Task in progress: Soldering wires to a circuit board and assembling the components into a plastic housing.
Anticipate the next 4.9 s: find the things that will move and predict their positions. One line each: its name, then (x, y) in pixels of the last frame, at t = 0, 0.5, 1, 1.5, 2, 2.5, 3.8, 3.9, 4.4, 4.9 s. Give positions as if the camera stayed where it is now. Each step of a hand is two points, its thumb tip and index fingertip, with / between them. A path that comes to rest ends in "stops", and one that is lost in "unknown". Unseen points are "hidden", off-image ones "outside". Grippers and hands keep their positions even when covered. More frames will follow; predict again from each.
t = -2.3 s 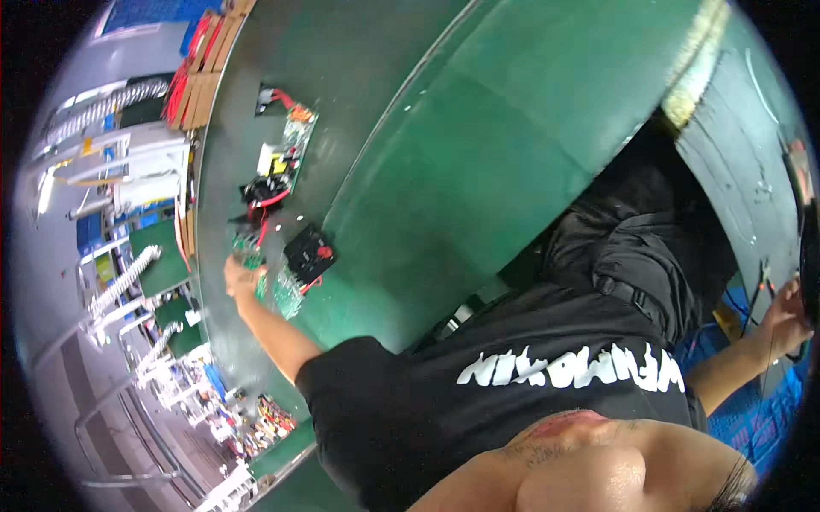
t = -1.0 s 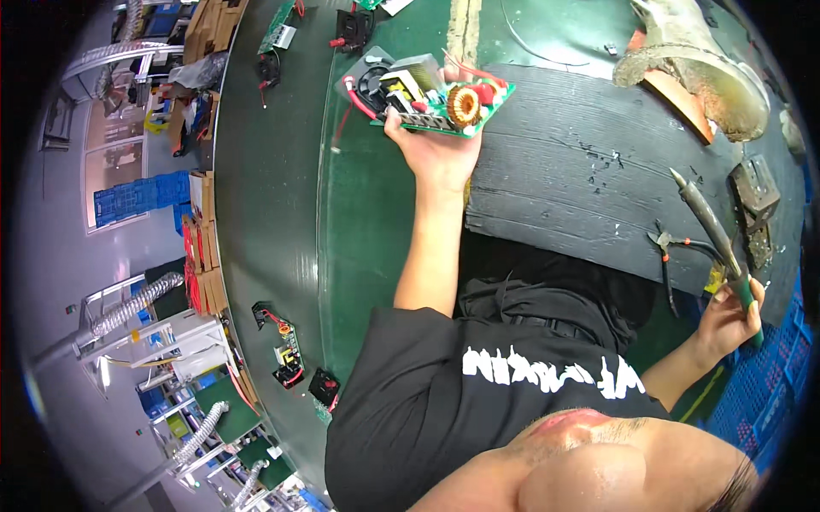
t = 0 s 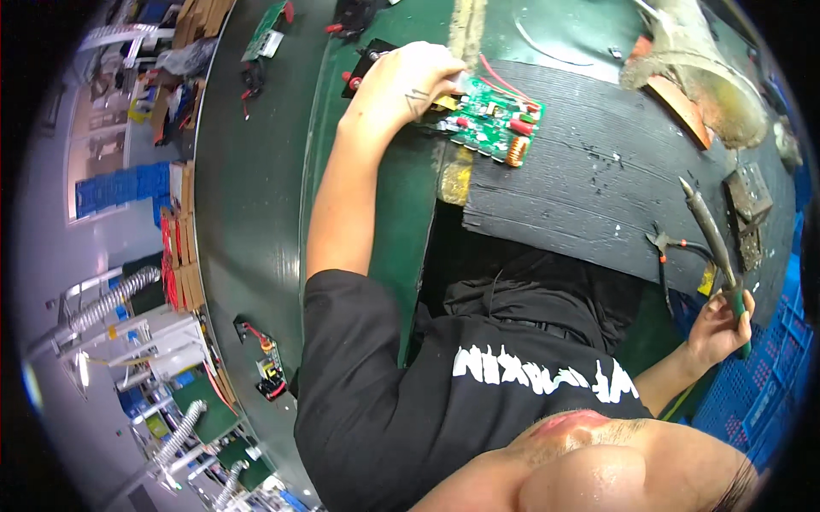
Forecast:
green-handled soldering iron: (717, 250) (729, 224) (719, 151) (734, 200) (720, 199) (726, 240) (722, 269) (724, 279) (723, 286) (725, 276)
green circuit board with fan and red wires: (468, 113) (473, 142) (462, 146) stops
second green circuit board with fan and red wires: (265, 38) (265, 38) (265, 38) (265, 38) (221, 108) (294, 163) (359, 130) (365, 127) stops
black vented plastic socket panel: hidden hidden hidden hidden hidden hidden outside outside (513, 49) (580, 78)
left hand: (456, 91)/(458, 69) (463, 107)/(458, 89) (308, 164)/(315, 155) (263, 110)/(227, 111) (209, 128)/(188, 115) (303, 94)/(270, 87) outside outside (486, 37)/(494, 6) (556, 107)/(575, 90)
right hand: (746, 321)/(747, 291) (757, 289)/(753, 259) (768, 233)/(759, 206) (763, 272)/(759, 246) (758, 271)/(753, 235) (753, 308)/(753, 275) (743, 331)/(746, 301) (739, 343)/(744, 314) (736, 350)/(741, 322) (738, 355)/(744, 323)

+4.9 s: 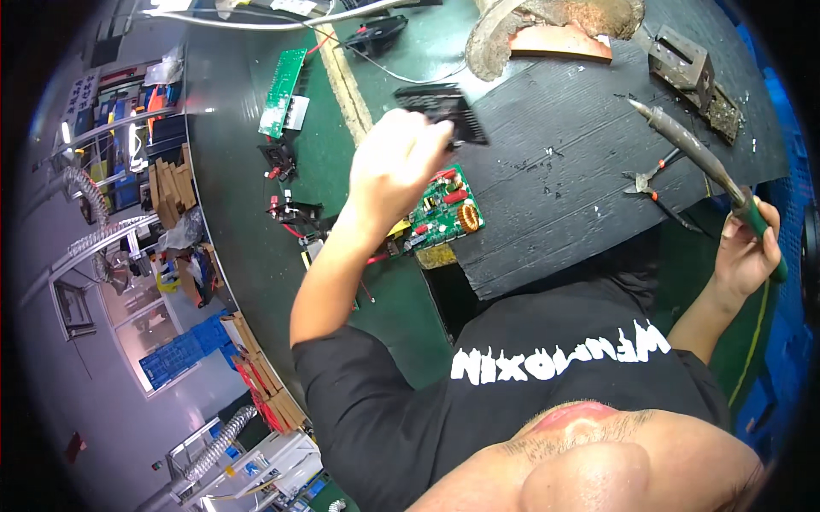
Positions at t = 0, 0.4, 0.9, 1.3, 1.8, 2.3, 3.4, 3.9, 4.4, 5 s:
green-handled soldering iron: (711, 166) (696, 174) (693, 152) (652, 169) (614, 179) (620, 173) (614, 173) (619, 172) (624, 155) (617, 159)
black vented plastic socket panel: (443, 113) (473, 99) (472, 102) (472, 102) (472, 102) (475, 106) stops
length of silver solder wire: (382, 68) (382, 68) (362, 55) (376, 62) (368, 142) (384, 131) stops
left hand: (444, 151)/(443, 131) (483, 142)/(489, 123) (440, 74)/(444, 61) (379, 74)/(375, 63) (476, 184)/(477, 168) (483, 162)/(479, 149) (485, 162)/(483, 151) (483, 161)/(480, 152) (489, 156)/(482, 143) (485, 144)/(483, 136)
right hand: (769, 239)/(757, 202) (758, 240)/(745, 200) (761, 241)/(743, 192) (722, 215)/(703, 186) (690, 218)/(669, 192) (696, 208)/(676, 180) (691, 200)/(667, 177) (697, 198)/(672, 175) (701, 188)/(678, 163) (692, 187)/(669, 165)

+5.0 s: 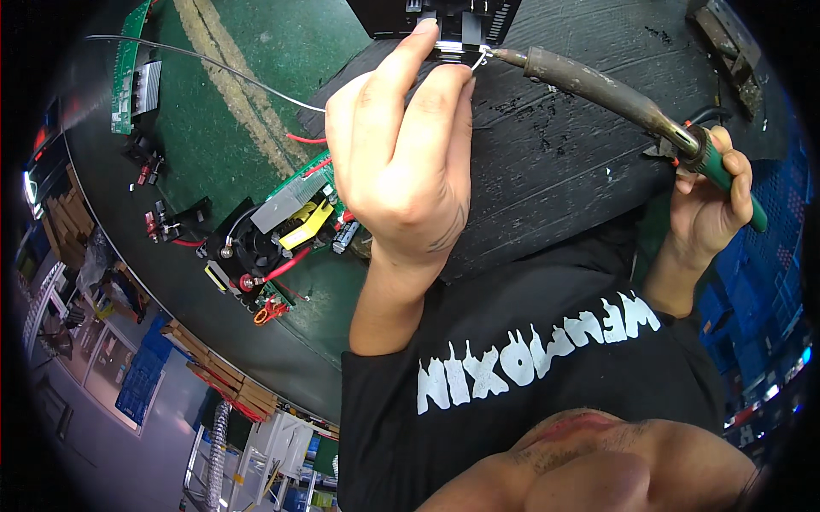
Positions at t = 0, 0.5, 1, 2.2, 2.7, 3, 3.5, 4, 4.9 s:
green-handled soldering iron: (650, 116) (649, 114) (650, 110) (667, 110) (665, 114) (668, 117) (664, 117) (661, 114) (642, 120)
green circuit board with fan and red wires: (311, 211) (311, 211) (311, 211) (311, 211) (311, 211) (311, 211) (324, 210) (311, 231) (325, 205)
length of silver solder wire: (265, 87) (263, 85) (231, 108) (287, 14) (287, 14) (287, 14) (287, 14) (287, 14) hidden
left hand: (456, 77)/(457, 65) (456, 76)/(457, 65) (402, 94)/(396, 79) (356, 156)/(338, 154) (350, 167)/(336, 149) (320, 150)/(308, 139) (409, 128)/(384, 121) (437, 115)/(433, 100) (470, 108)/(475, 88)
right hand: (743, 192)/(726, 157) (740, 186)/(723, 152) (744, 185)/(729, 151) (755, 187)/(741, 156) (752, 189)/(738, 158) (753, 191)/(739, 161) (746, 186)/(732, 152) (746, 183)/(732, 150) (733, 177)/(713, 151)

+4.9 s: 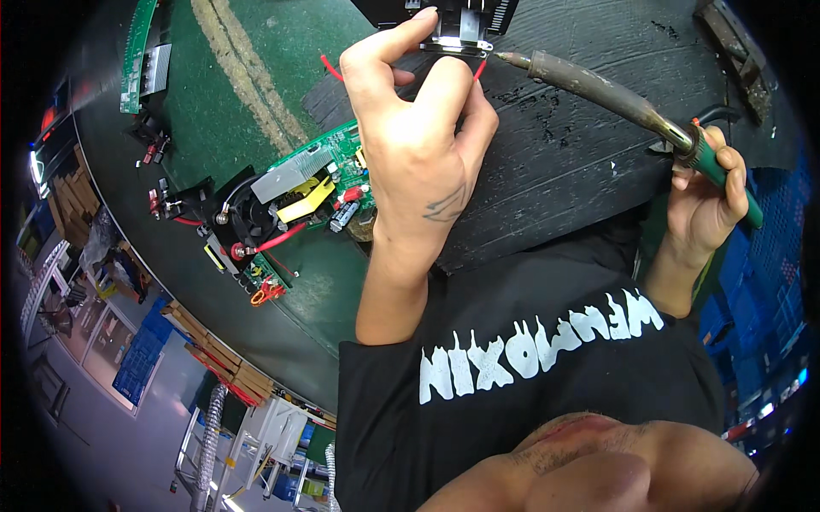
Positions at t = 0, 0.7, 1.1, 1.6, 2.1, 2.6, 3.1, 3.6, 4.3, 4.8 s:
left hand: (469, 93)/(472, 72) (466, 102)/(463, 85) (460, 108)/(458, 88) (491, 55)/(493, 24) (487, 74)/(480, 75) (492, 76)/(478, 71) (483, 81)/(470, 73) (507, 72)/(502, 57) (497, 93)/(479, 97) (501, 82)/(498, 78)
right hand: (740, 179)/(720, 151) (728, 173)/(707, 144) (726, 170)/(705, 142) (723, 173)/(703, 148) (724, 172)/(702, 147) (729, 178)/(709, 152) (726, 172)/(703, 144) (723, 175)/(699, 147) (731, 180)/(709, 155) (726, 177)/(702, 149)

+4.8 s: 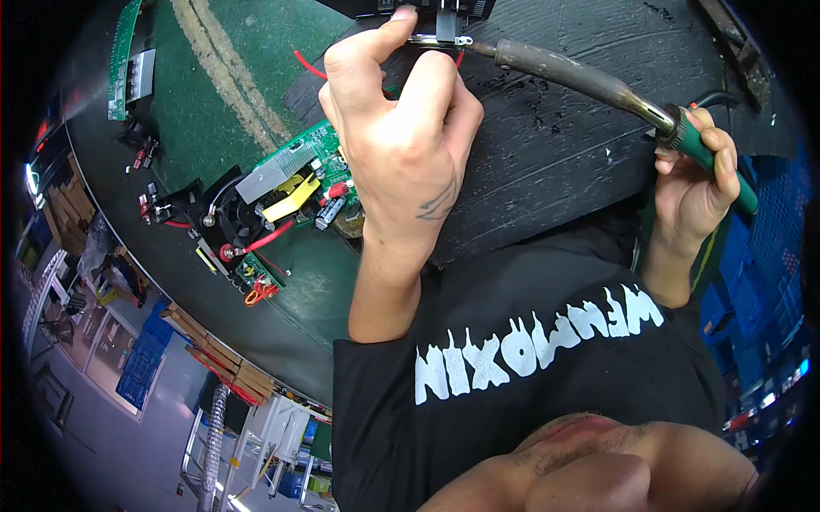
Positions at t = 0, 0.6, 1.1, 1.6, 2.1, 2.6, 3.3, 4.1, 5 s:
green-handled soldering iron: (628, 99) (627, 98) (637, 100) (641, 100) (645, 100) (661, 104) (665, 109) (646, 106) (636, 101)
left hand: (480, 66)/(473, 60) (462, 66)/(445, 66) (434, 94)/(438, 63) (442, 79)/(447, 48) (435, 95)/(438, 65) (333, 90)/(313, 93) (482, 28)/(475, 16) (451, 79)/(443, 63) (471, 66)/(443, 75)
right hand: (726, 164)/(701, 134) (727, 160)/(703, 131) (734, 167)/(712, 139) (735, 168)/(715, 139) (737, 173)/(718, 139) (744, 180)/(729, 146) (747, 179)/(729, 146) (744, 179)/(725, 149) (737, 166)/(715, 138)

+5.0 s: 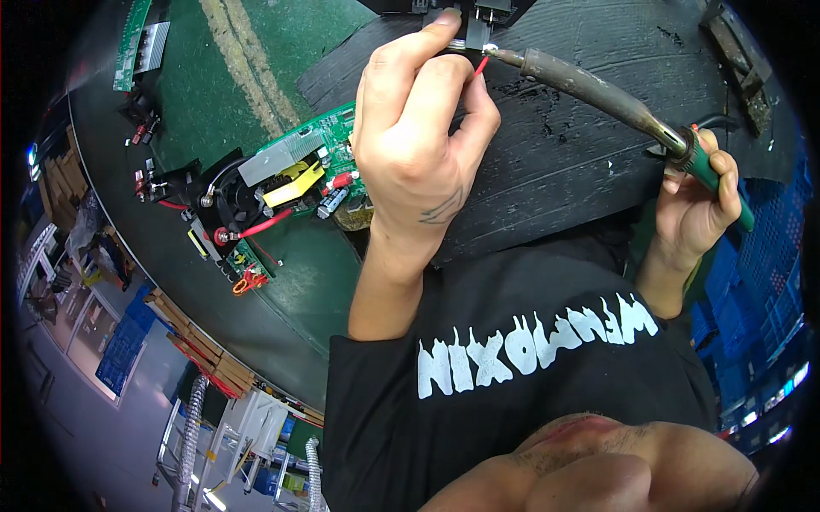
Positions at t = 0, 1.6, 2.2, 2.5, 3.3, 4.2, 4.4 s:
green-handled soldering iron: (641, 118) (654, 145) (651, 140) (649, 136) (656, 137) (664, 137) (671, 138)
left hand: (494, 69)/(470, 72) (495, 60)/(471, 63) (493, 61)/(471, 68) (496, 57)/(477, 59) (495, 52)/(472, 54) (494, 56)/(469, 57) (484, 50)/(466, 50)
right hand: (732, 185)/(713, 157) (733, 262)/(717, 225) (736, 244)/(718, 207) (736, 237)/(718, 200) (741, 242)/(727, 207) (743, 244)/(732, 207) (745, 246)/(735, 210)

